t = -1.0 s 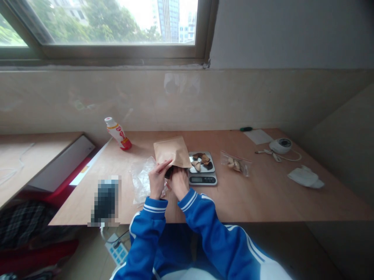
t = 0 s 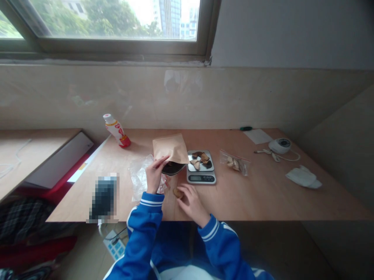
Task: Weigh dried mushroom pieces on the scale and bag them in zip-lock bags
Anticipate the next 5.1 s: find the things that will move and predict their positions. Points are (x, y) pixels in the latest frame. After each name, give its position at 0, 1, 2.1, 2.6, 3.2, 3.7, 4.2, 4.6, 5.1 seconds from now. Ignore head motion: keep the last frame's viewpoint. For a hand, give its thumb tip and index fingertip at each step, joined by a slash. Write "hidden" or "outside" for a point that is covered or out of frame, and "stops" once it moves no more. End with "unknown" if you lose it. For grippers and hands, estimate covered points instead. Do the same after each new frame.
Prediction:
clear zip-lock bag with red seal: hidden hidden (162, 181) (182, 188) (186, 185) (173, 175) (184, 176) (186, 174) (190, 172)
bunch of dried mushroom pieces: (200, 160) (200, 160) (200, 160) (200, 160) (200, 160) (201, 161) (202, 160) (203, 156) (204, 154)
tan dried mushroom piece: (178, 192) (203, 156) (202, 158) (202, 158) (202, 158) hidden hidden hidden hidden
left hand: (168, 161)/(169, 156) (166, 160)/(168, 156) (168, 192)/(166, 182) (182, 198)/(177, 183) (170, 185)/(172, 176) (164, 171)/(166, 170) (175, 171)/(176, 168) (178, 170)/(179, 170) (183, 169)/(183, 166)
right hand: (182, 196)/(178, 189) (211, 158)/(207, 155) (207, 182)/(203, 180) (185, 190)/(187, 189) (204, 178)/(203, 177) (204, 164)/(200, 155) (208, 160)/(204, 156) (208, 156)/(206, 153) (206, 151)/(205, 146)

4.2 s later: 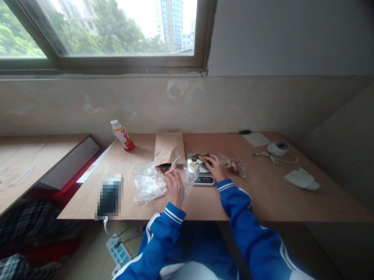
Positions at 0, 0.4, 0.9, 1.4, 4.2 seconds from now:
bunch of dried mushroom pieces: (201, 162) (202, 158) (202, 155) (201, 160) (180, 182)
left hand: (175, 172)/(176, 169) (178, 170)/(179, 171) (183, 170)/(183, 167) (173, 173)/(174, 169) (168, 176)/(167, 171)
right hand: (206, 162)/(203, 158) (207, 158)/(205, 155) (204, 153)/(203, 148) (206, 157)/(201, 153) (189, 169)/(188, 160)

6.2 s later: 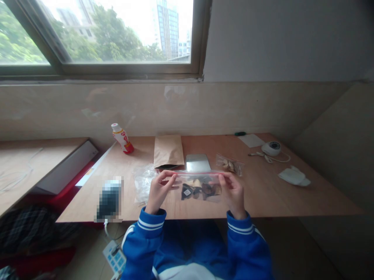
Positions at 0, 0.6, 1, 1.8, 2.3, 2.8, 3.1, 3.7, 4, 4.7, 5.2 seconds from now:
left hand: (177, 175)/(176, 177) (177, 175)/(176, 176) (181, 175)/(182, 177) (182, 176)/(183, 175) (179, 175)/(179, 175) (178, 174)/(180, 177) (179, 175)/(180, 177) (182, 178)/(184, 176) (181, 179)/(182, 178) (177, 179)/(177, 177) (177, 176)/(177, 177)
right hand: (218, 176)/(217, 177) (218, 176)/(216, 176) (220, 175)/(218, 173) (220, 176)/(219, 176) (218, 176)/(215, 174) (216, 178)/(217, 177) (217, 178)/(217, 177) (215, 175)/(212, 176) (215, 177)/(213, 178) (217, 177)/(216, 177) (209, 180)/(208, 177)

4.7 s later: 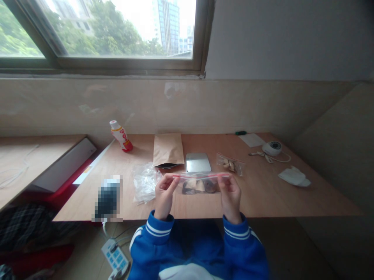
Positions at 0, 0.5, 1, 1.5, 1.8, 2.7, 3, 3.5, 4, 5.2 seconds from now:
clear zip-lock bag with red seal: (199, 184) (196, 184) (197, 184) (197, 184) (195, 186) (193, 183) (192, 184) (191, 184) (190, 183) (230, 170)
bunch of dried mushroom pieces: (199, 186) (196, 186) (197, 185) (197, 186) (195, 187) (193, 185) (192, 185) (192, 186) (191, 185) (229, 174)
left hand: (177, 178)/(177, 177) (177, 176)/(177, 176) (182, 177)/(183, 178) (183, 179)/(183, 177) (184, 178)/(184, 178) (186, 179)/(188, 176) (186, 179)/(186, 178) (189, 180)/(189, 178) (189, 178)/(189, 176) (160, 163)/(167, 157)
right hand: (218, 177)/(217, 177) (210, 180)/(208, 177) (210, 179)/(209, 178) (211, 179)/(210, 178) (204, 181)/(203, 178) (197, 178)/(196, 178) (197, 177)/(196, 178) (193, 179)/(192, 177) (192, 177)/(191, 177) (226, 172)/(234, 166)

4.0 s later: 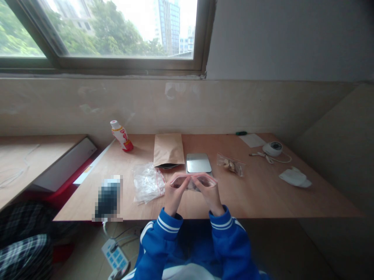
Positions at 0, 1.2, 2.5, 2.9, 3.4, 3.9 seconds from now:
clear zip-lock bag with red seal: (191, 184) (231, 170) (228, 166) stops
bunch of dried mushroom pieces: (192, 186) (230, 175) (228, 169) stops
dark dried mushroom strip: hidden hidden hidden (188, 163) (198, 160) (199, 160)
left hand: (190, 178)/(190, 176) (161, 163)/(168, 157) (170, 161)/(174, 156) (169, 158)/(173, 154) (168, 158)/(172, 153) (170, 162)/(174, 157)
right hand: (192, 178)/(191, 177) (227, 172)/(235, 166) unknown

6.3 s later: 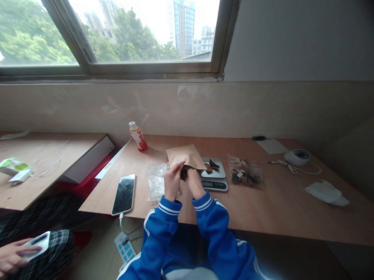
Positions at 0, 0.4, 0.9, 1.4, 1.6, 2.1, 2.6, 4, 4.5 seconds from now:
dark dried mushroom piece: hidden (194, 180) (217, 173) stops
small dried mushroom piece: hidden hidden hidden hidden hidden (184, 178) (204, 172) (207, 174) (207, 174)
right hand: (182, 173)/(179, 171) (197, 183)/(194, 180) (217, 172)/(215, 170) (182, 175)/(177, 171) (180, 172)/(176, 170) (182, 177)/(179, 174) (208, 175)/(206, 173) (181, 170)/(176, 170) (182, 177)/(180, 174)

